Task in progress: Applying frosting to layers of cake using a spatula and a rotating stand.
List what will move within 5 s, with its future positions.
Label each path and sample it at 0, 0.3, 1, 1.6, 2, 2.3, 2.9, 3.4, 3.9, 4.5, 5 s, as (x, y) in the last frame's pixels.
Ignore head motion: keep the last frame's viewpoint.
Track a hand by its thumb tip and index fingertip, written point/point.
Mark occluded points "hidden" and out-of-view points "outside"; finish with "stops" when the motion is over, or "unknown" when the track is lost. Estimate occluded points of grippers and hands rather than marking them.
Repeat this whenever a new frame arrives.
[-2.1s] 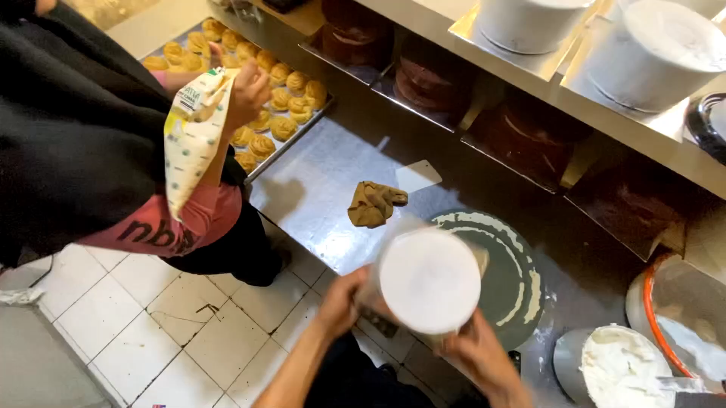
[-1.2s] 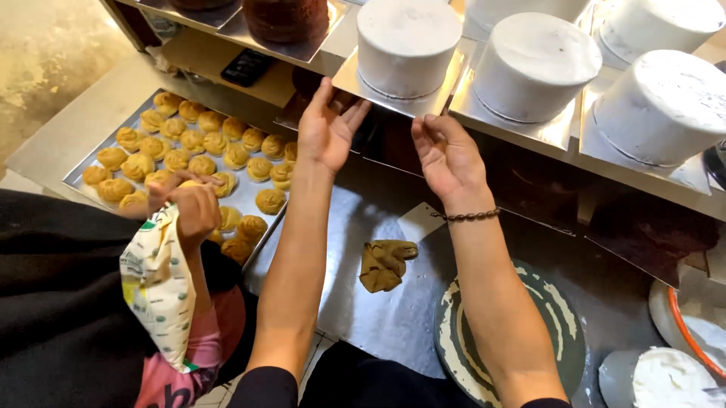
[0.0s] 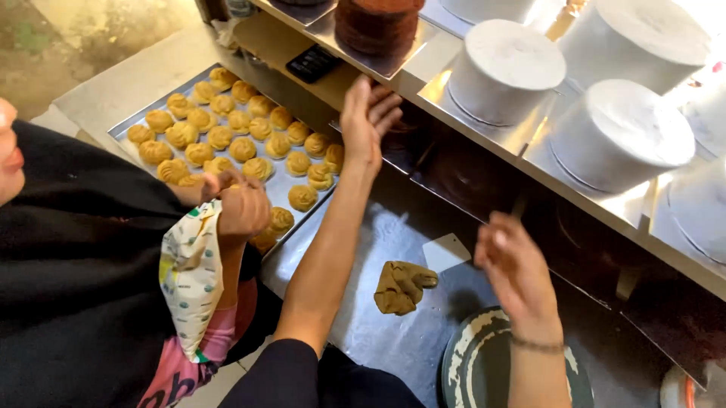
round chocolate cake on a foil board: (378, 23) (370, 23) (352, 59) (425, 317) outside outside outside outside (519, 404) (518, 395) (521, 383)
left hand: (362, 82)/(368, 76) (356, 53)/(347, 40) (341, 111)/(324, 90) (380, 358)/(378, 299) outside/(452, 393) outside/(476, 382) (484, 298)/(485, 283) (491, 316)/(494, 301) (475, 339)/(480, 333) (465, 331)/(466, 325) (430, 398)/outside
right hand: (497, 236)/(495, 216) (481, 322)/(472, 310) (466, 356)/(455, 345) outside/(494, 381) outside outside (682, 393)/(657, 372) (689, 395)/(684, 381) outside outside outside

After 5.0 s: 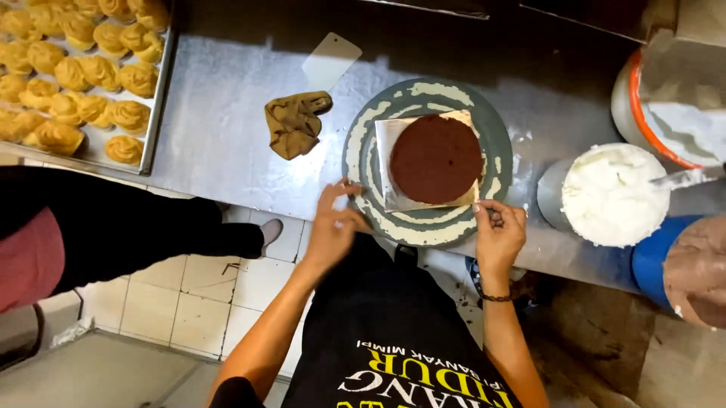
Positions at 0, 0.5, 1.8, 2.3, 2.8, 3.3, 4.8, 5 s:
round chocolate cake on a foil board: (436, 160) (439, 164) (477, 130) stops
grey-green rotating cake stand: (427, 163) (431, 162) (463, 135) stops
long spatula with brown wooden handle: (694, 177) (694, 177) hidden hidden hidden hidden outside outside
left hand: (355, 220)/(366, 230) (375, 212)/(396, 189) (346, 249)/(334, 237) (360, 312)/(361, 313) (350, 296)/(356, 295) (378, 278)/(378, 276) (564, 183)/(555, 177) (557, 179)/(546, 172)

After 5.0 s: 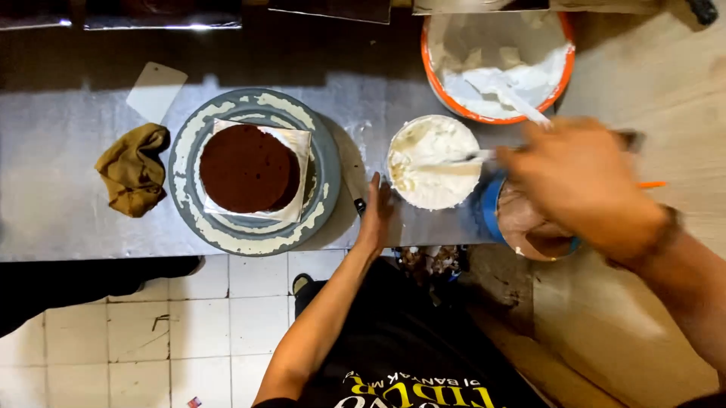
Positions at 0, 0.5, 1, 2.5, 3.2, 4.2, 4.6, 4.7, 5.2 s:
small white tub of white frosting: (434, 162) (428, 174) (428, 178) (432, 258) (453, 211) (451, 190) stops
long spatula with brown wooden handle: (505, 155) (458, 154) (513, 255) (570, 324) (638, 307) (581, 164) (456, 151) (467, 164) (506, 214)
left hand: (372, 188)/(379, 174) (409, 193)/(382, 157) (402, 183)/(352, 143) (389, 237)/(363, 171) (418, 196)/(389, 163) (381, 219)/(403, 200) (380, 207)/(406, 193) stops
right hand: (520, 171)/(505, 149) (457, 153)/(451, 149) (529, 275)/(527, 271) (594, 373)/(605, 340) (690, 380)/(688, 341) (579, 192)/(587, 176) (438, 181)/(455, 171) (459, 192)/(474, 189) (528, 233)/(520, 219)

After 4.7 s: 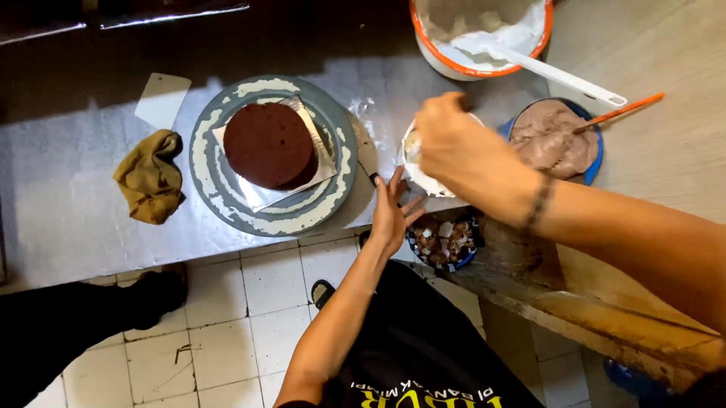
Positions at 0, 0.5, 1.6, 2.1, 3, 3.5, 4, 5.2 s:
long spatula with brown wooden handle: (449, 114) (495, 165) (310, 156) (443, 150) (450, 212) (465, 193) stops
left hand: (375, 175)/(398, 166) (377, 175)/(396, 168) (286, 258)/(284, 240) (155, 204)/(150, 204) (202, 277)/(182, 270) (229, 286)/(217, 275) (343, 289)/(337, 283) (368, 230)/(362, 192)
right hand: (446, 134)/(460, 130) (518, 175)/(509, 165) (340, 203)/(330, 182) (471, 194)/(474, 169) (465, 236)/(463, 221) unknown

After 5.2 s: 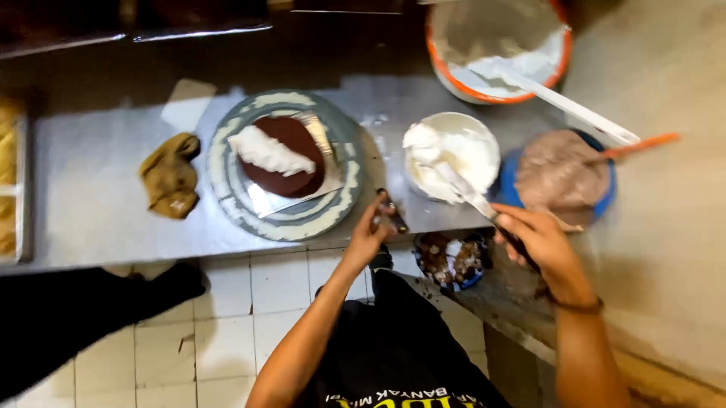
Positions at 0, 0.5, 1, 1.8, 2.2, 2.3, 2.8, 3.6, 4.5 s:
round chocolate cake on a foil board: (281, 156) (281, 156) (281, 156) (281, 156) (281, 156) (281, 156) (281, 156) (281, 156) (261, 180)
crumpled brown cloth: (171, 176) (171, 176) (171, 176) (259, 293) (264, 304) (236, 300) (119, 155) (109, 221) (76, 232)
long spatula with brown wooden handle: (482, 205) (335, 178) (537, 185) (478, 142) stops
spatula with black handle: (385, 201) (385, 201) (385, 201) (385, 201) (385, 201) (385, 201) (385, 201) (367, 203) (347, 191)
left hand: (386, 232)/(383, 195) (322, 279)/(311, 248) (181, 234)/(165, 225) (220, 281)/(243, 280) (216, 300)/(230, 290) (182, 296)/(195, 287) (116, 156)/(101, 149) (166, 217)/(143, 213) (206, 160)/(201, 150)
right hand: (503, 218)/(495, 207) (362, 202)/(356, 186) (523, 198)/(553, 193) (348, 256)/(345, 252) (255, 324)/(239, 307) (249, 330)/(230, 309) (391, 254)/(394, 242) (370, 225)/(378, 208) (321, 213)/(324, 208)

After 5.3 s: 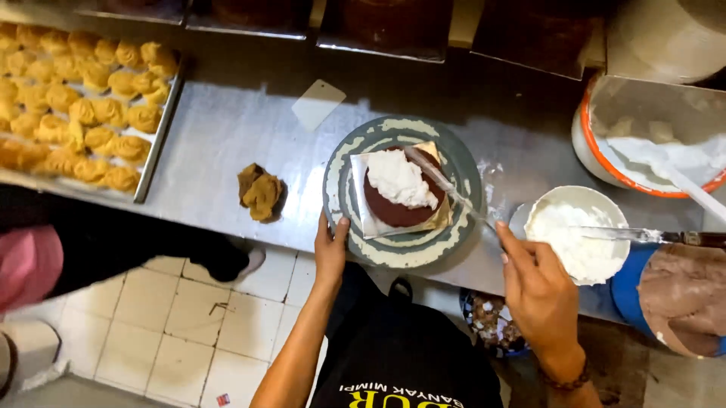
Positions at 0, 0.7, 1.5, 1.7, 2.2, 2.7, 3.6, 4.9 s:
grey-green rotating cake stand: (402, 193) (398, 187) (401, 184) (405, 180) (396, 175) (394, 192) stops
spatula with black handle: (474, 212) (463, 227) (460, 235) (471, 248) (456, 238) (475, 242) (456, 253) (480, 239)
left hand: (345, 220)/(332, 202) (350, 218)/(324, 204) (351, 234)/(338, 217) (344, 221)/(334, 208) (354, 236)/(345, 221) (341, 233)/(328, 217) (361, 253)/(363, 237) (350, 244)/(343, 226)
right hand: (502, 257)/(499, 225) (481, 247)/(471, 229) (490, 260)/(478, 240) (499, 268)/(478, 249) (486, 270)/(475, 247) (491, 275)/(483, 249) (490, 282)/(476, 255) (494, 275)/(489, 247)

